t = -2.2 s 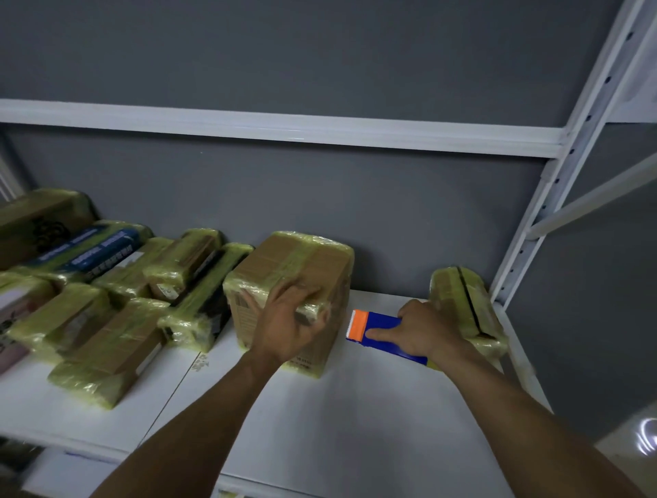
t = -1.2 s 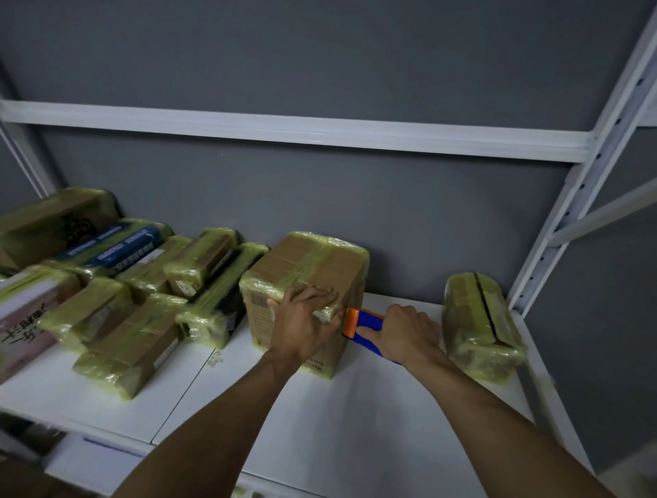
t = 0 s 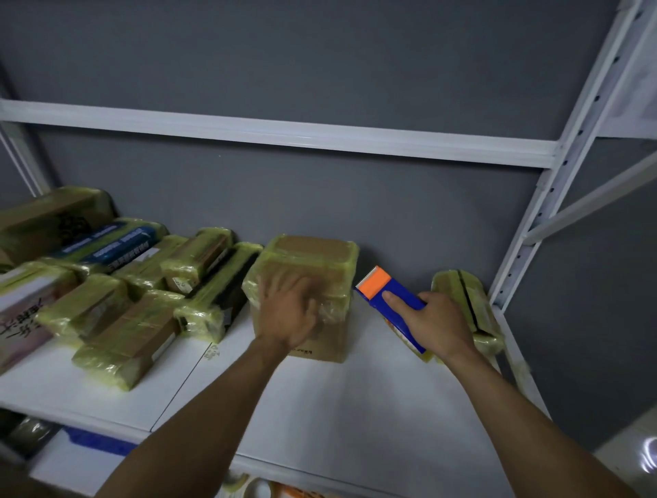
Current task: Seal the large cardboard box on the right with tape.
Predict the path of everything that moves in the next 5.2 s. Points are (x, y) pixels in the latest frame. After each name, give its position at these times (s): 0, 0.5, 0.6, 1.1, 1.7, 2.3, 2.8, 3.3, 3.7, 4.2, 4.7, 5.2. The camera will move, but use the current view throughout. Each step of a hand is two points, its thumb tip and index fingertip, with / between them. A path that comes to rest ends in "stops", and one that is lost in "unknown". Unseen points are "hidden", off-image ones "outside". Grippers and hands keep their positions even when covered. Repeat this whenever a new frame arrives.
large cardboard box: (304, 294) (324, 295) (330, 292) (330, 296) (330, 296) (330, 296) (330, 296) (330, 296) (335, 296) (338, 290) stops
blue and orange tape dispenser: (396, 308) (392, 316) (382, 321) (351, 322) (340, 327) (345, 303) (340, 284) (345, 287) (352, 286) (359, 288) (386, 287) (385, 290)
left hand: (313, 302)/(317, 286) (337, 320)/(336, 301) (315, 317)/(323, 294) (292, 295)/(298, 291) (293, 308)/(302, 310) (240, 303)/(244, 297) (258, 313)/(251, 311) (296, 310)/(288, 311) (294, 301)/(319, 311) (316, 300)/(313, 283) (299, 294)/(307, 278) (332, 292)/(338, 282)
right hand: (387, 295)/(412, 322) (382, 303)/(395, 321) (374, 310)/(382, 318) (344, 314)/(356, 323) (330, 321)/(343, 327) (324, 305)/(354, 305) (309, 294)/(353, 271) (319, 297)/(352, 273) (326, 294)/(361, 269) (336, 293)/(372, 278) (364, 293)/(402, 283) (363, 294)/(399, 286)

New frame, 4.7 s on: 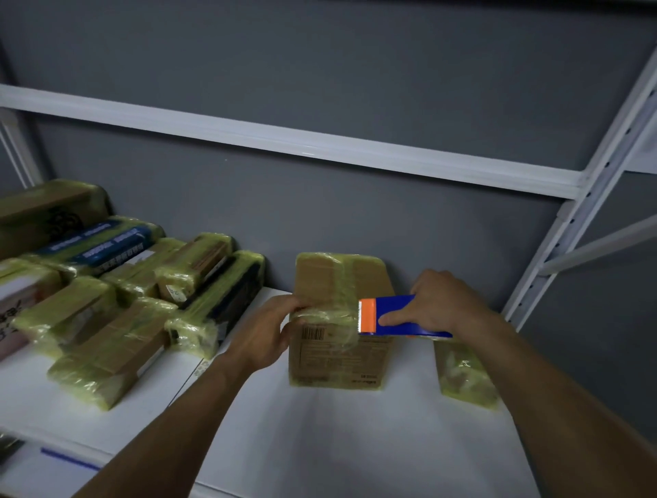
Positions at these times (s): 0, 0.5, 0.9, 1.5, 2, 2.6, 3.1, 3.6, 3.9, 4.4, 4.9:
large cardboard box: (342, 318) (344, 318) (341, 318) (330, 317) (325, 315) (322, 314) (313, 312) (316, 312) (317, 310) (315, 308) (310, 307)
blue and orange tape dispenser: (400, 317) (399, 320) (405, 320) (416, 325) (413, 331) (414, 346) (438, 355) (440, 369) (405, 363) (384, 354) (378, 348)
left hand: (304, 317)/(313, 299) (340, 317)/(346, 305) (328, 316)/(337, 309) (326, 326)/(340, 302) (349, 322)/(352, 311) (353, 338)/(360, 321) (335, 328)/(339, 317) (337, 332)/(339, 318) (345, 342)/(332, 311) (353, 335)/(328, 313) (355, 330)/(331, 308)
right hand: (377, 323)/(417, 313) (375, 324)/(414, 316) (383, 322)/(422, 319) (392, 326)/(428, 317) (392, 330)/(427, 332) (393, 344)/(428, 345) (420, 350)/(444, 351) (419, 361)/(448, 363) (383, 359)/(417, 356) (362, 350)/(397, 348) (363, 341)/(397, 345)

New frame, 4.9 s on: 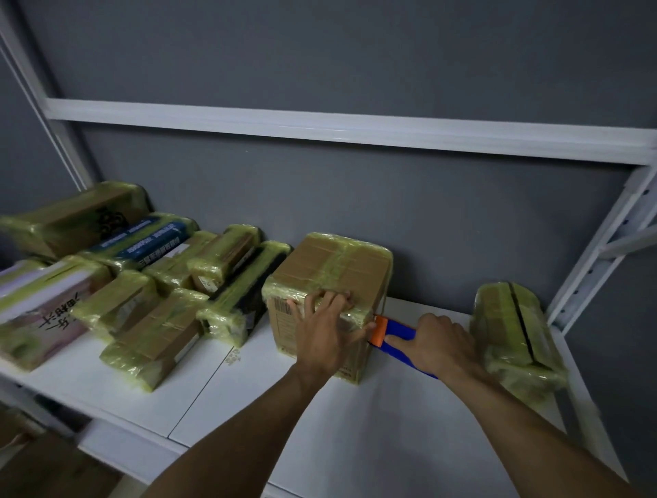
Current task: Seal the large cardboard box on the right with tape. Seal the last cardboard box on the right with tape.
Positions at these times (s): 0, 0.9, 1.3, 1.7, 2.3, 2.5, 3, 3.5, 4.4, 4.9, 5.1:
large cardboard box: (330, 298) (302, 276) stops
blue and orange tape dispenser: (402, 341) (440, 330) (540, 325) (560, 323) (499, 322) (441, 334) (401, 352) (390, 348) (357, 348) (353, 363) (353, 371)
small yellow-taped cardboard box: (517, 339) (517, 339) (517, 339) (534, 351) (429, 357) (376, 367) (368, 400) stops
left hand: (376, 323)/(352, 299) (345, 296)/(318, 264) (500, 350)/(481, 317) (512, 361)/(507, 352) (380, 350)/(400, 338) (314, 347)/(329, 328) (344, 416)/(333, 367) (327, 339)/(338, 350) (286, 341)/(289, 345) (255, 376)/(256, 393) (270, 390)/(268, 409)
right hand: (386, 333)/(424, 338) (432, 316)/(454, 343) (535, 309)/(558, 345) (557, 306)/(569, 344) (490, 297)/(518, 340) (427, 311)/(450, 345) (383, 332)/(410, 348) (372, 331)/(392, 342) (336, 344)/(367, 340) (320, 357)/(372, 350) (320, 368)/(367, 348)

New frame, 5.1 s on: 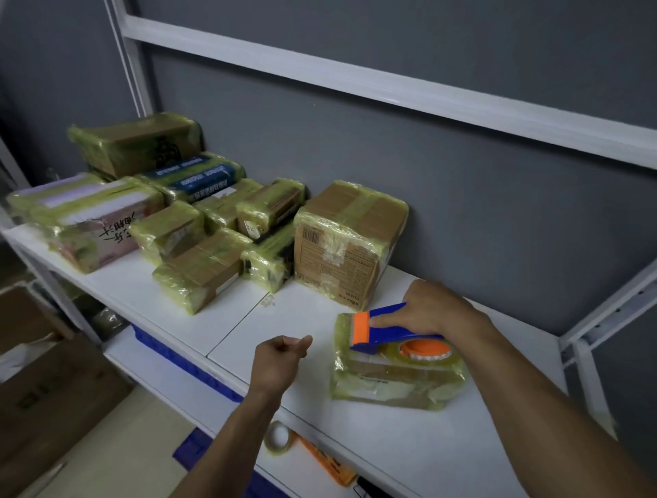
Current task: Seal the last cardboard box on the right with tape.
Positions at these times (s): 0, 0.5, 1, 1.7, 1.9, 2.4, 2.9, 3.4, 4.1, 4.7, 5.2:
blue and orange tape dispenser: (397, 332) (394, 336) (391, 334) (354, 323) (372, 326) (375, 340) (394, 345) (391, 352) (418, 359) (422, 370) (460, 394)
small yellow-taped cardboard box: (396, 368) (396, 368) (397, 368) (357, 370) (356, 367) (359, 369) (355, 367) (355, 366) (353, 363) (352, 356) (360, 351)
left hand: (310, 334)/(305, 351) (337, 354)/(337, 360) (356, 356)/(357, 338) (320, 341)/(317, 308) (321, 342)/(313, 309) (339, 356)/(337, 305) (343, 377)/(335, 312) (356, 387)/(345, 313) (354, 382)/(342, 315) (378, 398)/(372, 327) (382, 390)/(377, 324)
right hand: (368, 322)/(413, 315) (366, 322)/(412, 321) (369, 292)/(390, 310) (341, 319)/(344, 293) (361, 322)/(363, 299) (364, 325)/(362, 316) (386, 337)/(385, 316) (375, 333)/(374, 319) (408, 344)/(402, 329) (411, 352)/(404, 340) (452, 379)/(444, 351)

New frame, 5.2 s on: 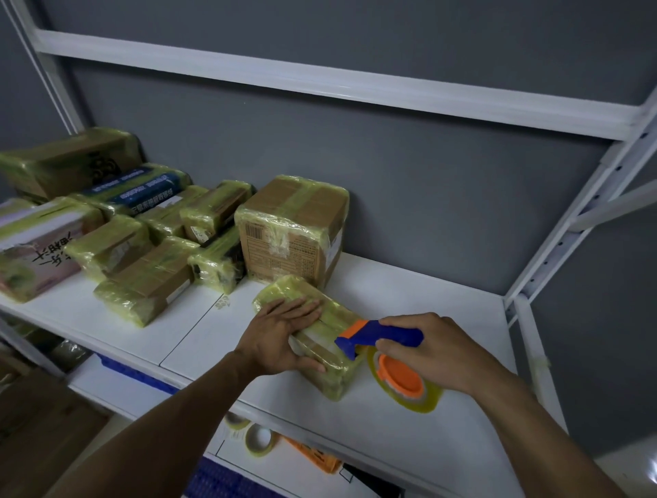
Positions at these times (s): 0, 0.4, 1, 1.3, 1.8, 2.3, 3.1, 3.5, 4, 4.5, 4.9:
blue and orange tape dispenser: (390, 355) (392, 357) (413, 382) (410, 382) (447, 400) (450, 424) (402, 397) (398, 386) (396, 391) (393, 376) (383, 374)
small yellow-taped cardboard box: (311, 335) (308, 332) (315, 333) (314, 329) (313, 329) (316, 333) (312, 330) (312, 327) (309, 329) (284, 328) (288, 322)
left hand: (326, 366)/(322, 306) (358, 376)/(348, 316) (353, 371)/(357, 318) (357, 377)/(363, 324) (350, 375)/(360, 326) (372, 367)/(365, 321) (369, 354)/(364, 323) (369, 352)/(364, 324) (363, 354)/(357, 324) (309, 379)/(324, 338) (295, 373)/(314, 334)
right hand: (379, 342)/(376, 319) (381, 347)/(378, 322) (410, 381)/(397, 347) (403, 385)/(402, 376) (429, 390)/(424, 376) (430, 417)/(429, 398) (380, 390)/(381, 381) (372, 390)/(381, 370) (379, 393)/(386, 376) (383, 368)/(405, 393) (379, 382)/(392, 393)

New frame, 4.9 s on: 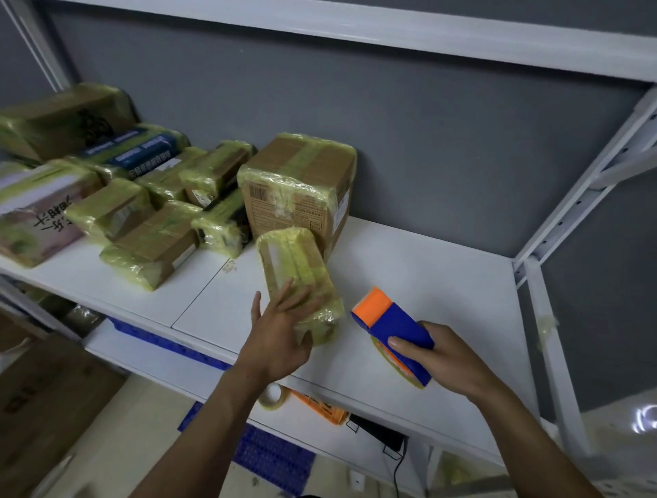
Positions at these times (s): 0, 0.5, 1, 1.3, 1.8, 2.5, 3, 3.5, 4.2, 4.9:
blue and orange tape dispenser: (394, 333) (365, 326) (361, 324) (351, 329) (348, 331) (325, 321) (327, 317) (329, 315) (329, 316) (353, 307)
left hand: (306, 332)/(325, 295) (316, 304)/(324, 299) (303, 300)/(313, 306) (297, 306)/(303, 313) (246, 322)/(253, 326) (249, 328)/(243, 331) (272, 319)/(273, 317) (276, 318)/(287, 302) (287, 322)/(287, 306) (289, 324)/(294, 305)
right hand: (391, 340)/(403, 351) (364, 334)/(372, 332) (357, 333)/(368, 329) (345, 329)/(360, 328) (342, 341)/(376, 335) (312, 325)/(349, 307) (314, 323)/(345, 296) (313, 319)/(349, 301) (317, 318)/(358, 313) (340, 311)/(376, 299)

